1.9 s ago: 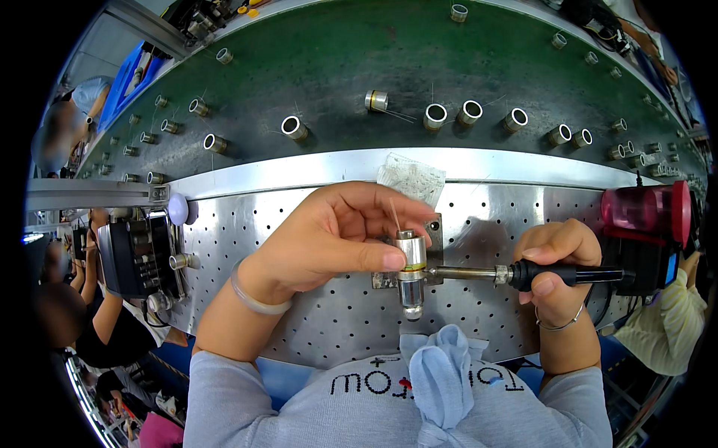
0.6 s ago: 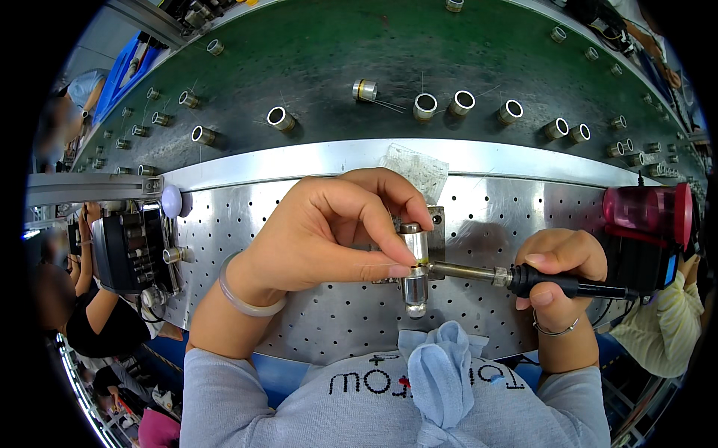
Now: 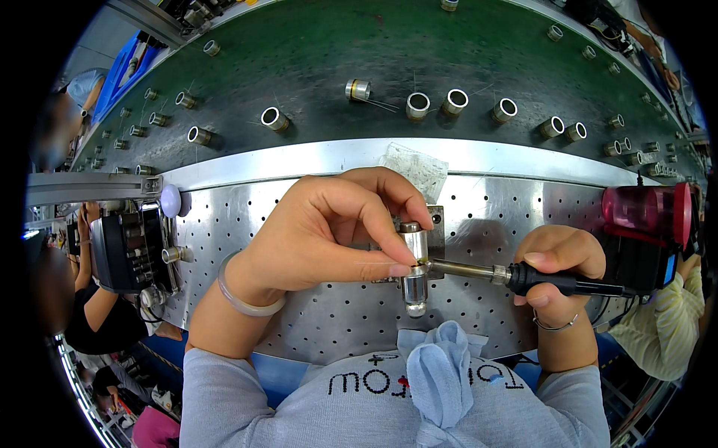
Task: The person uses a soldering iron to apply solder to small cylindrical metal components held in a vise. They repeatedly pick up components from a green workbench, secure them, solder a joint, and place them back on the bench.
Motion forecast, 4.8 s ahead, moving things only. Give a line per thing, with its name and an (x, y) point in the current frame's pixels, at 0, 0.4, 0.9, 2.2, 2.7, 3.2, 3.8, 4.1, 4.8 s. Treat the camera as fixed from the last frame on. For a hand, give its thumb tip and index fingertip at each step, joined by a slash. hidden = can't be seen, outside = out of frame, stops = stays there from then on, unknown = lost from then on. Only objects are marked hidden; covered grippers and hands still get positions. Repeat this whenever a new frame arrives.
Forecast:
black-handled soldering iron: (527, 278) (528, 273) (525, 278) (531, 268) (531, 270) (528, 272) (527, 271) (528, 268) (559, 248)
metal cylinder with wire leads: (415, 247) (416, 247) (415, 245) (417, 244) (418, 244) (418, 243) (417, 243) (417, 243) (368, 153)
right hand: (517, 300)/(536, 262) (519, 292)/(535, 257) (518, 293)/(538, 261) (523, 290)/(541, 252) (522, 290)/(540, 253) (522, 289)/(540, 257) (521, 291)/(538, 253) (525, 288)/(538, 252) (570, 250)/(569, 228)

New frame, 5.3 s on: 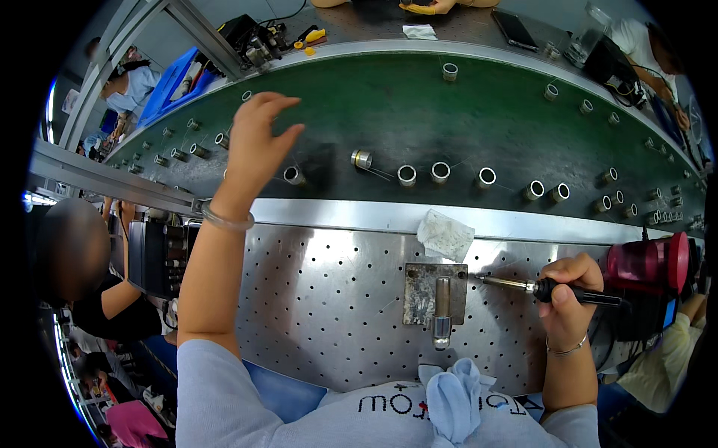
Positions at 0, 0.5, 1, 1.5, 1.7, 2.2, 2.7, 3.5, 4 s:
black-handled soldering iron: (547, 290) (549, 288) (554, 283) (551, 276) (551, 278) (551, 280) (539, 309) (530, 313) (530, 312)
metal cylinder with wire leads: (308, 163) (248, 132) stops
metal cylinder with wire leads: (361, 159) (361, 137) (372, 69) (357, 68) stops
metal cylinder with wire leads: (440, 172) (440, 172) (440, 172) (440, 172) (433, 169) (451, 288) (450, 293) (458, 286) (459, 287)
left hand: (294, 129)/(294, 104) (361, 142)/(364, 125) (382, 94)/(380, 69) (418, 191)/(425, 150) (431, 185)/(427, 165) (434, 281)/(456, 266) (437, 298)/(463, 255) (441, 308)/(443, 294) (439, 306)/(449, 287)
right hand: (556, 291)/(558, 277) (557, 287)/(560, 278) (560, 280)/(561, 273) (555, 271)/(559, 268) (554, 274)/(558, 272) (550, 277)/(557, 279) (541, 311)/(549, 297) (522, 328)/(537, 301) (524, 325)/(538, 300)

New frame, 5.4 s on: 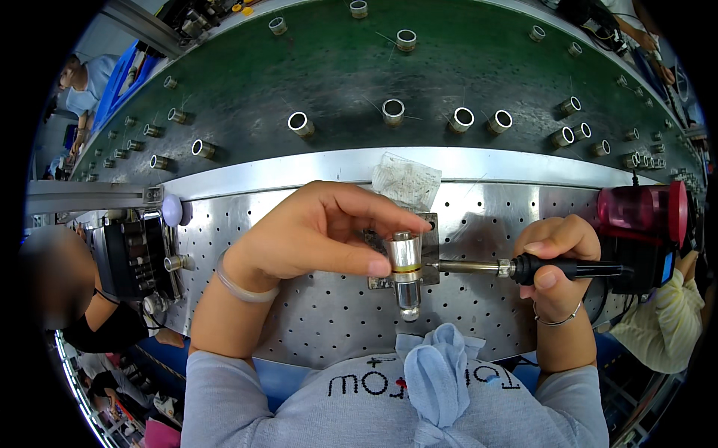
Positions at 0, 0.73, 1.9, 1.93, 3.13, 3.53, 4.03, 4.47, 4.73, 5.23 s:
black-handled soldering iron: (527, 268) (524, 269) (520, 271) (520, 271) (557, 255) (552, 245) (551, 240) (542, 256) (529, 271) (527, 277)
metal cylinder with wire leads: (405, 253) (410, 252) (412, 251) (413, 250) (383, 198) (196, 90) stops
metal cylinder with wire leads: (393, 111) (393, 111) (393, 111) (393, 111) (393, 111) (393, 111) (364, 102) (422, 251) stops
left hand: (392, 273)/(419, 222) (402, 272)/(425, 229) (406, 270)/(425, 229) (406, 270)/(426, 229) (380, 212)/(402, 156) (208, 92)/(199, 81) (366, 131)/(375, 101) (406, 260)/(428, 228) (409, 264)/(420, 230) (411, 280)/(410, 258)
right hand: (530, 282)/(542, 252) (523, 291)/(535, 253) (517, 287)/(529, 255) (516, 287)/(529, 256) (571, 255)/(570, 238) (562, 243)/(561, 228) (559, 239)/(559, 225) (549, 256)/(555, 239) (526, 284)/(539, 254) (521, 293)/(537, 259)

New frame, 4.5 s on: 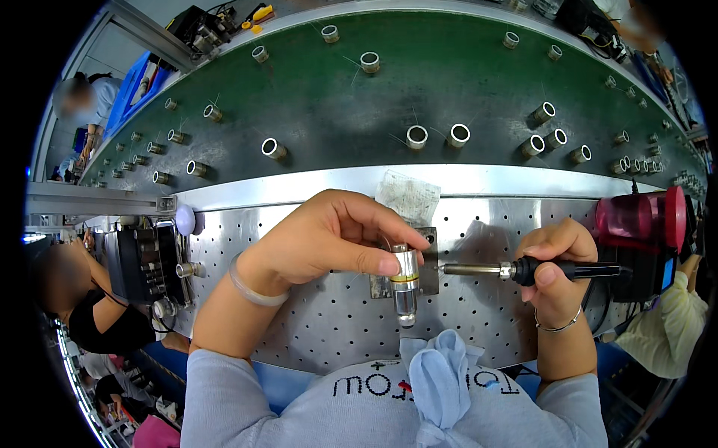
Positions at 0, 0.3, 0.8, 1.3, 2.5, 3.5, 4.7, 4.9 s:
black-handled soldering iron: (527, 270) (513, 285) (512, 290) (513, 289) (511, 286) (516, 278) (512, 286) (519, 281)
left hand: (395, 274)/(418, 244) (398, 278)/(407, 246) (399, 291)/(397, 272) (399, 293)/(396, 273) (395, 276)/(416, 237) (397, 283)/(420, 243) stops
right hand: (533, 270)/(541, 253) (510, 297)/(524, 268) (505, 306)/(521, 273) (506, 307)/(523, 274) (504, 304)/(521, 271) (514, 295)/(528, 262) (505, 305)/(521, 270) (514, 303)/(528, 265)

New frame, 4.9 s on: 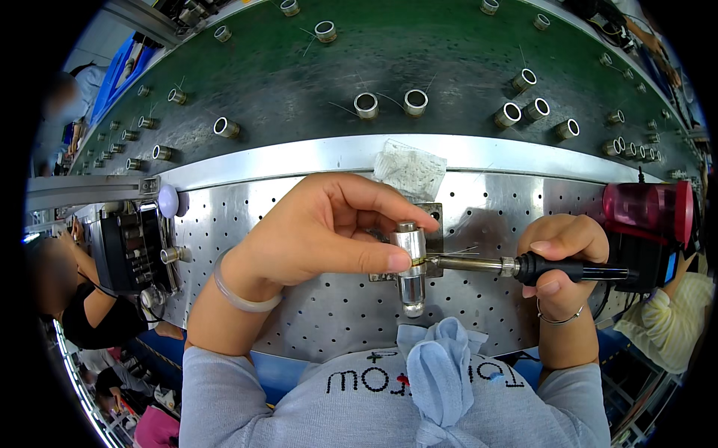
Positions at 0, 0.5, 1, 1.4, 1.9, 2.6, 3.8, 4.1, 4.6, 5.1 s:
black-handled soldering iron: (532, 268) (529, 267) (526, 272) (524, 270) (527, 270) (546, 242) (547, 254) (534, 269) (526, 271) (526, 266)
metal cylinder with wire leads: (409, 245) (410, 244) (410, 244) (412, 245) (413, 245) (184, 78) (186, 86) stops
metal cylinder with wire leads: (415, 102) (415, 102) (415, 102) (415, 102) (415, 102) (415, 102) (420, 248) stops
left hand: (403, 269)/(425, 221) (405, 267)/(426, 221) (403, 266)/(426, 222) (406, 268)/(427, 221) (409, 266)/(429, 223) (200, 80)/(190, 67) (403, 258)/(437, 212) (410, 263)/(438, 211) (409, 279)/(410, 255) (408, 279)/(410, 255)
right hand: (525, 290)/(541, 251) (523, 289)/(540, 250) (516, 292)/(535, 257) (520, 291)/(537, 254) (523, 287)/(539, 254) (561, 243)/(561, 225) (550, 254)/(557, 238) (534, 277)/(546, 251) (524, 287)/(537, 253) (524, 287)/(537, 251)

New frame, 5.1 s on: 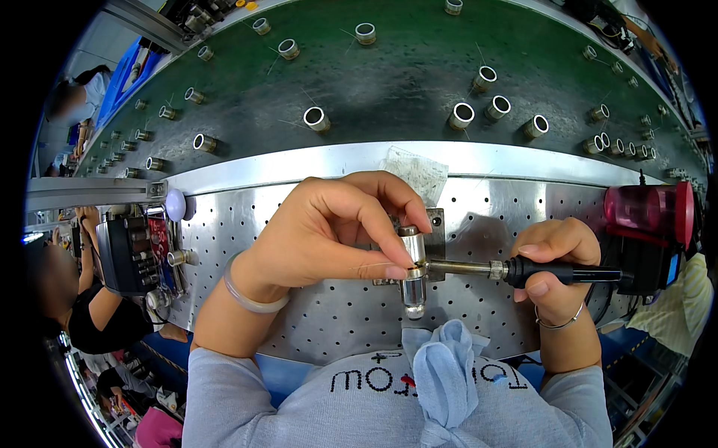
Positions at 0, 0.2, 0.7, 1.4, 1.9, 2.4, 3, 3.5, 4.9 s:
black-handled soldering iron: (522, 271) (523, 271) (521, 275) (536, 264) (533, 265) (527, 270) (529, 271) (526, 267) (548, 237)
metal cylinder with wire leads: (412, 249) (414, 249) (411, 249) (413, 246) (414, 246) (415, 245) (416, 244) (416, 242) (204, 79)
left hand: (401, 283)/(403, 258) (401, 279)/(408, 256) (403, 258)/(427, 216) (391, 273)/(421, 213) (406, 269)/(422, 223) (403, 268)/(426, 223) (407, 266)/(427, 224) (409, 266)/(429, 223) (320, 77)/(319, 45)
right hand: (519, 292)/(532, 256) (519, 290)/(534, 255) (514, 293)/(532, 262) (539, 276)/(549, 248) (531, 282)/(543, 250) (522, 290)/(539, 253) (525, 288)/(541, 254) (522, 286)/(538, 252) (554, 234)/(557, 223)

